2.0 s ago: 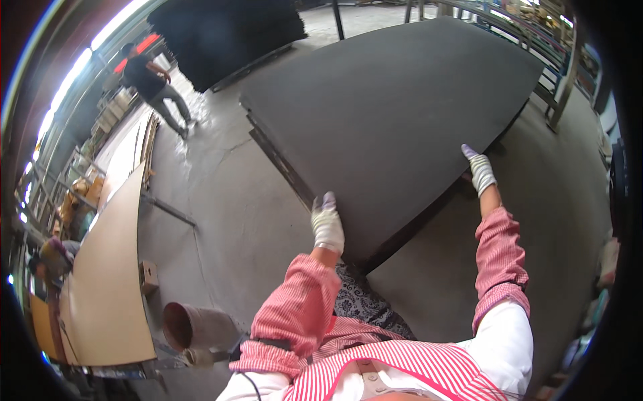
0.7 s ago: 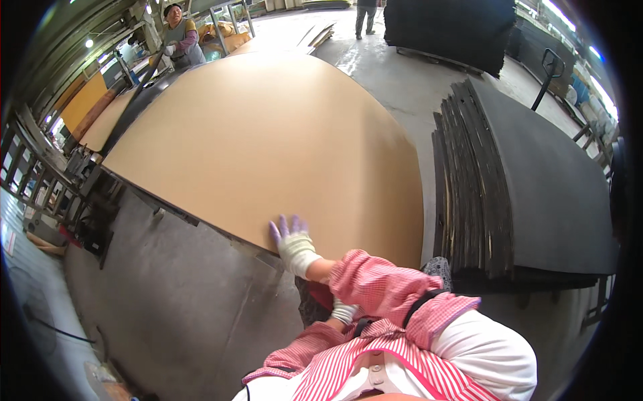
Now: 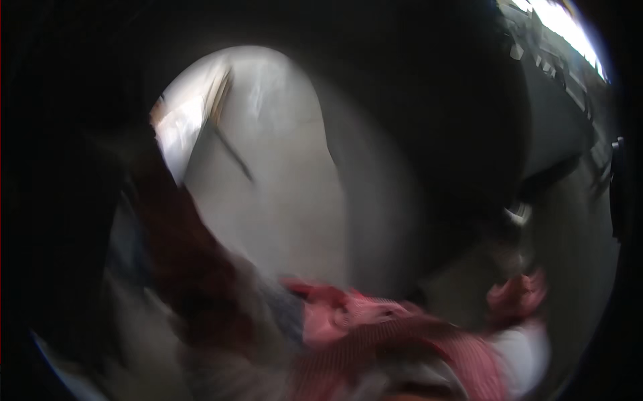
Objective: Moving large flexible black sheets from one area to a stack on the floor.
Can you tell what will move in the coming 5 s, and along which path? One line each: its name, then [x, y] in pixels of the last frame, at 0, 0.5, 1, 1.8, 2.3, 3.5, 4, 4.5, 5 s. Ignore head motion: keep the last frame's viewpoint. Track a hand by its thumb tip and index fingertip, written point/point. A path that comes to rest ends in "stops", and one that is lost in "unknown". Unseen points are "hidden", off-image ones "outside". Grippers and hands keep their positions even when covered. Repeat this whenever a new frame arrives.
large flexible black and tan sheet: [382, 70] [461, 121] [448, 159] [423, 125] [377, 119] [377, 119] hidden hidden hidden
large flexible black and tan sheet: [144, 182] [144, 182] [144, 182] [144, 182] [148, 225] [134, 209] [331, 38] [410, 144] [426, 163]
left hand: [110, 106]/[108, 84] [391, 148]/[387, 116] [255, 259]/[262, 263] [366, 165]/[358, 164] [216, 290]/[226, 288] [153, 259]/[156, 250] outside [310, 192]/[288, 174] [267, 240]/[270, 242]
right hand: [432, 234]/[433, 215] [469, 240]/[466, 236] [458, 250]/[449, 243] [481, 166]/[478, 170] [405, 188]/[405, 158] [298, 187]/[290, 169] [492, 209]/[490, 196] [479, 236]/[471, 231] [481, 227]/[483, 211]

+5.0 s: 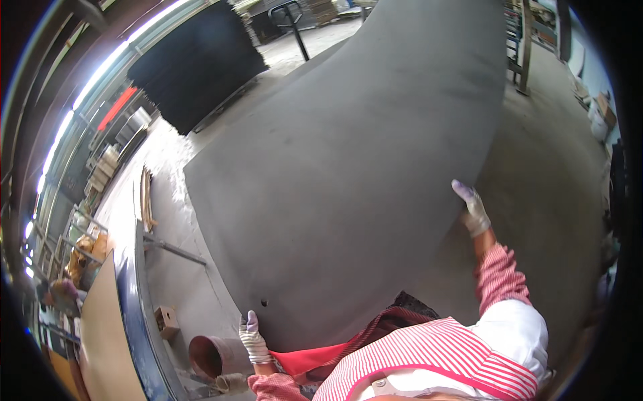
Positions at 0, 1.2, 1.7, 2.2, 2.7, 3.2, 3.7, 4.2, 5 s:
large flexible black and tan sheet: [357, 175] [314, 96] [314, 96] [314, 96] [314, 96] [314, 96] [314, 96] [314, 96] hidden
large flexible black and tan sheet: [102, 336] [102, 336] [125, 329] [106, 320] [48, 287] [201, 81] [286, 126] [262, 127] [307, 93]
left hand: [250, 312]/[254, 311] [216, 385]/[222, 373] [225, 365]/[229, 364] [177, 352]/[185, 342] [47, 315]/[41, 293] [374, 44]/[366, 31] [221, 279]/[205, 284] [221, 336]/[233, 338] [287, 287]/[279, 286]
right hand: [452, 200]/[446, 183] [427, 138]/[425, 142] [207, 345]/[196, 327] [230, 327]/[214, 312] [219, 303]/[206, 289] [341, 218]/[334, 219] [422, 224]/[411, 235] [406, 209]/[406, 223] [408, 147]/[421, 154]

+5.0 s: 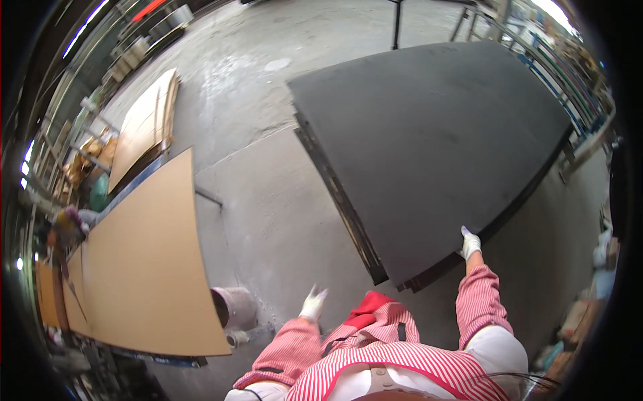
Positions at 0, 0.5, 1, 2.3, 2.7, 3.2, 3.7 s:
large flexible black and tan sheet: [422, 140] [396, 157] [396, 157] [396, 157] [396, 157] [396, 157] hidden
large flexible black and tan sheet: [141, 266] [136, 293] [148, 275] [438, 133] [361, 228] [378, 251] [452, 164]
left hand: [326, 295]/[315, 285] [201, 349]/[210, 344] [234, 336]/[242, 331] [490, 285]/[490, 275] [207, 293]/[182, 290] [209, 321]/[216, 314] [356, 249]/[344, 240]
right hand: [464, 226]/[468, 232] [374, 267]/[393, 242] [282, 323]/[277, 305] [361, 309]/[360, 299] [367, 319]/[351, 314] [399, 303]/[395, 295] [457, 241]/[448, 243]

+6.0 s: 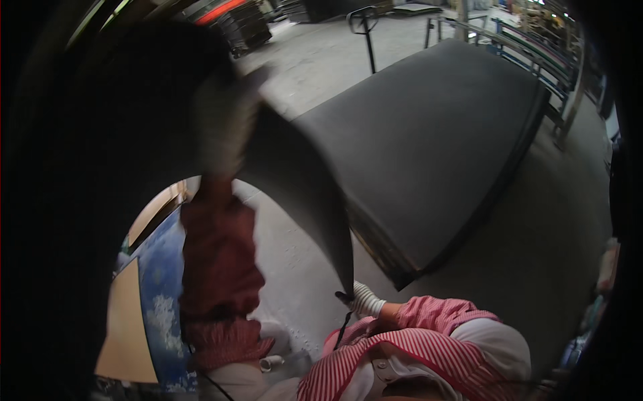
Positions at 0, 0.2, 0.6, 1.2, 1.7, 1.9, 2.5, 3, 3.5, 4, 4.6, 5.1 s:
large flexible black and tan sheet: [151, 120] [335, 60] [429, 155] [387, 194] [414, 159] [419, 143] [373, 161] stops
large flexible black and tan sheet: [123, 331] [123, 331] [123, 331] [123, 331] [123, 331] [123, 331] [170, 319] [125, 336] [115, 328] [261, 99] [406, 202] [417, 248]
left hand: [261, 90]/[259, 81] [472, 78]/[461, 74] [442, 267]/[445, 243] [262, 312]/[265, 311] [351, 248]/[342, 244] [360, 266]/[350, 259] [233, 384]/[244, 385] [307, 351]/[313, 346] [151, 353]/[151, 345] [431, 71]/[422, 77] [311, 255]/[294, 247] [271, 305]/[266, 302]
right hand: [339, 290]/[339, 280] [349, 293]/[347, 286] [394, 291]/[388, 282] [429, 263]/[422, 261] [440, 230]/[439, 236] [461, 213]/[459, 222] [348, 260]/[347, 242] [310, 343]/[302, 319] [324, 316]/[315, 292] [349, 303]/[348, 296] [410, 292]/[398, 289] [458, 245]/[450, 246]

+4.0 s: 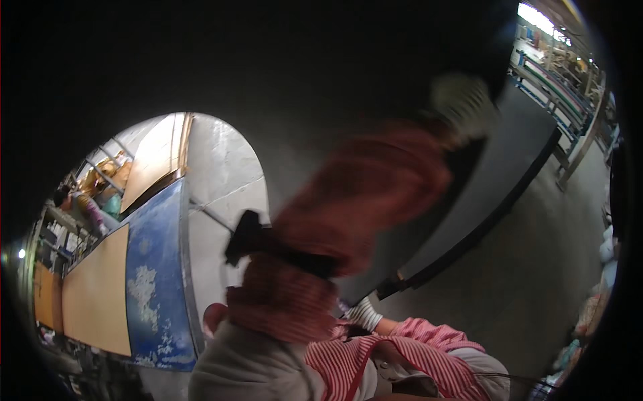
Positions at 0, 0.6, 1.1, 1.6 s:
large flexible black and tan sheet: [301, 80] [430, 201] [422, 208] [433, 161]
left hand: [466, 91]/[456, 95] [310, 246]/[294, 236] [259, 290]/[253, 286] [360, 259]/[352, 249]
right hand: [338, 300]/[338, 294] [400, 301]/[388, 296] [453, 264]/[444, 264] [452, 240]/[451, 245]

